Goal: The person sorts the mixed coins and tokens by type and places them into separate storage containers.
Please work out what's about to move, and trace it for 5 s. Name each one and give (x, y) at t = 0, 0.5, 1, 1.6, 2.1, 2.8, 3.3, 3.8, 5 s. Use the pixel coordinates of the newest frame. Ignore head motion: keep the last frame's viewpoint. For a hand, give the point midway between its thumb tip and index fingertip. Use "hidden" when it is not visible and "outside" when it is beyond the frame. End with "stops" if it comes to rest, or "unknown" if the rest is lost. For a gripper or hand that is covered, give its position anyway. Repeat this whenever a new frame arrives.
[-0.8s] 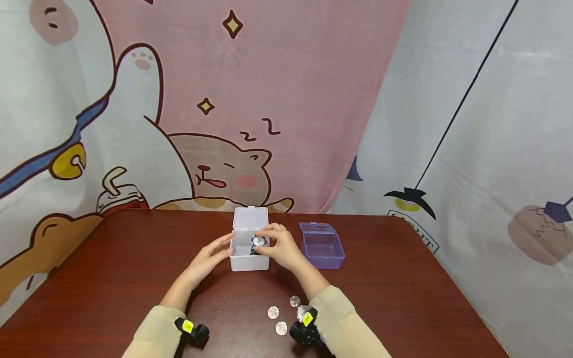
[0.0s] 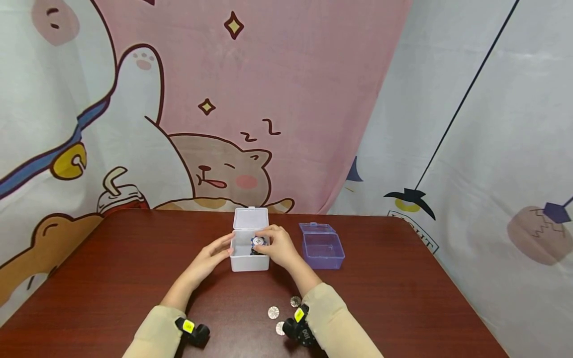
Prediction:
right hand: (261, 241) (261, 241) (265, 246) (272, 261) (281, 273) (299, 290) (314, 302) (324, 312) (329, 318)

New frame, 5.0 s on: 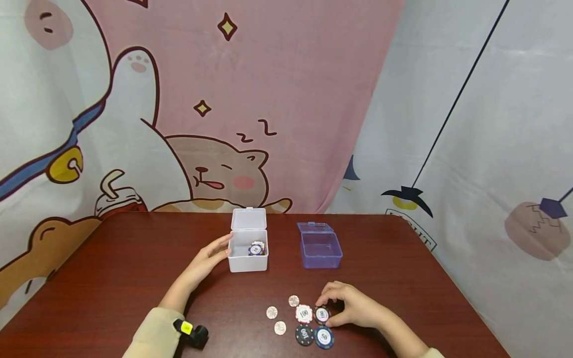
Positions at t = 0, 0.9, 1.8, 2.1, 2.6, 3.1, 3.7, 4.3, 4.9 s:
brown poker chip with white center: (322, 314) (308, 298) (284, 275) (276, 266) (267, 251) (260, 242) (256, 241) (256, 246) (256, 246)
right hand: (327, 317) (312, 302) (289, 278) (281, 269) (271, 253) (266, 245) (261, 243) (260, 241) (268, 244)

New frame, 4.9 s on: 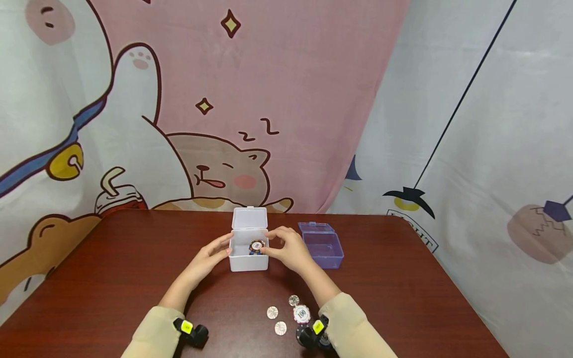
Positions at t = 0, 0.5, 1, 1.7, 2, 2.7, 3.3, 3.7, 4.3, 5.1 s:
white and red 100 poker chip: (302, 314) (302, 314) (302, 314) (302, 314) (302, 314) (302, 314) (301, 314) (303, 315) (304, 311) (292, 283)
right hand: (269, 244) (275, 259) (284, 279) (299, 305) (304, 312) (308, 315) (306, 318) (308, 319) (309, 314) (296, 286)

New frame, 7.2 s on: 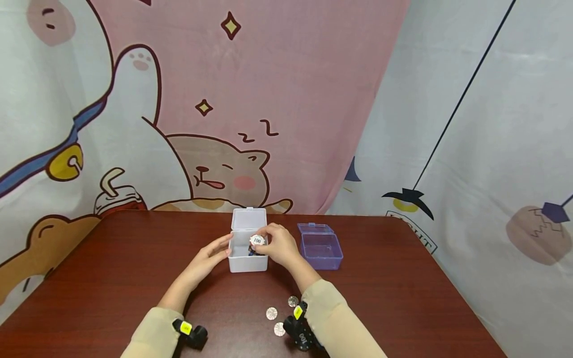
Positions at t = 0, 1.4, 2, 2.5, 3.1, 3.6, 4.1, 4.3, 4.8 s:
right hand: (260, 243) (270, 255) (279, 280) (287, 301) (299, 328) (305, 343) stops

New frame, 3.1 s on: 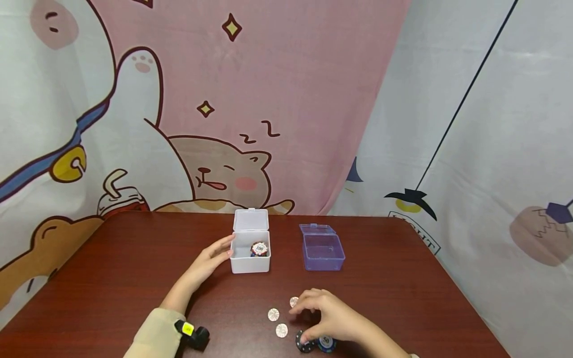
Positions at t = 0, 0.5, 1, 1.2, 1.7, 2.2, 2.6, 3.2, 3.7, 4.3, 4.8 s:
black poker chip: (305, 342) (305, 342) (305, 342) (305, 342) (304, 342) (302, 328) (298, 314) (287, 292) (279, 270) (269, 253) (263, 245)
right hand: (300, 329) (306, 344) (307, 348) (307, 348) (306, 347) (304, 332) (299, 318) (289, 295) (280, 274) (270, 255) (265, 246)

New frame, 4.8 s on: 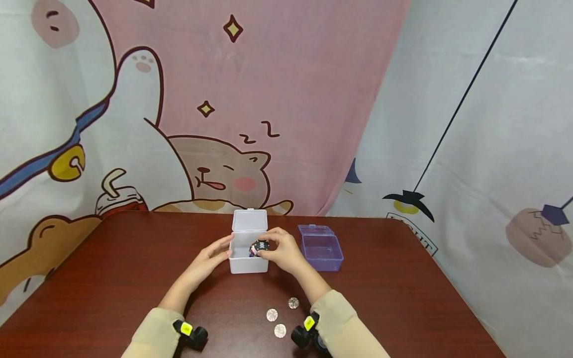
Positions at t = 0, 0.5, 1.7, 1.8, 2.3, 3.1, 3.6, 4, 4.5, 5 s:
right hand: (264, 247) (261, 244) (265, 245) (267, 246) (277, 259) (291, 286) (304, 304) (313, 318) (323, 334) (327, 342)

